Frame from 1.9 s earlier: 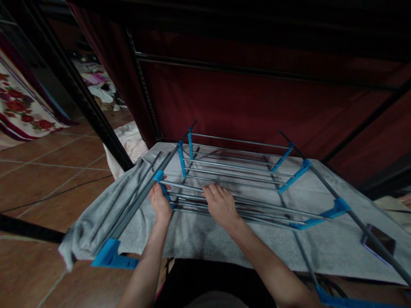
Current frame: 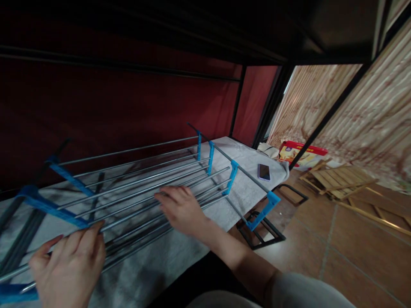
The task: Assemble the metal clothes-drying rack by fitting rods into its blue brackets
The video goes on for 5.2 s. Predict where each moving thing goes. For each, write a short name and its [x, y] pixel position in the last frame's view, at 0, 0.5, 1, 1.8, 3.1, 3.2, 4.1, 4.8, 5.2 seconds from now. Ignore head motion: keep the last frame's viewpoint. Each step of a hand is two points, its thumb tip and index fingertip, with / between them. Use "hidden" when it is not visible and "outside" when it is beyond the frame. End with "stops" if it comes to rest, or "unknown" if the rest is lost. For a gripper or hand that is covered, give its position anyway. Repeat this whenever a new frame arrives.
metal drying rack with blue brackets: [151, 184] [156, 185] [158, 182] [160, 182] [160, 182] [160, 182] [157, 188] [155, 198] [153, 199]
silver metal rod: [154, 202] [150, 204] [160, 201] [166, 200] [166, 200] [165, 200] [163, 204] [141, 218] [150, 217]
left hand: [102, 242]/[103, 215] [155, 213]/[157, 204] [183, 199]/[182, 194] [187, 195]/[186, 189] [185, 196]/[185, 190] [185, 196]/[185, 190] [187, 197]/[187, 193] [151, 235]/[160, 222] [44, 277]/[37, 273]
right hand: [162, 206]/[155, 196] [249, 174]/[245, 170] [231, 161]/[229, 168] [229, 163]/[228, 169] [229, 163]/[228, 170] [229, 163]/[228, 170] [226, 172]/[224, 159] [226, 178]/[221, 179] [226, 179]/[222, 180]

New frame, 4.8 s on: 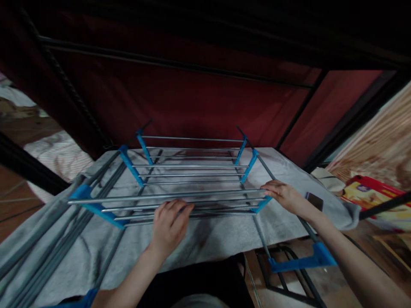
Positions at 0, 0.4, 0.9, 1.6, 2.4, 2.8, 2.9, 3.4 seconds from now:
metal drying rack with blue brackets: [193, 184] [191, 184] [188, 186] [188, 186] [184, 186] [183, 188] [182, 188] [189, 178]
silver metal rod: [180, 196] [187, 199] [190, 195] [190, 194] [191, 192] [193, 189] [193, 188] [186, 190]
left hand: [184, 215]/[193, 207] [120, 208]/[117, 204] [118, 198]/[123, 198] [91, 213]/[84, 211] [85, 203]/[91, 195] [85, 203]/[94, 197] [84, 210]/[88, 202] [171, 200]/[182, 188]
right hand: [265, 192]/[258, 191] [265, 193]/[259, 192] [247, 215]/[236, 197] [200, 198]/[197, 191] [201, 197]/[196, 189] [198, 194]/[194, 186] [197, 193]/[194, 186] [198, 194]/[198, 185]

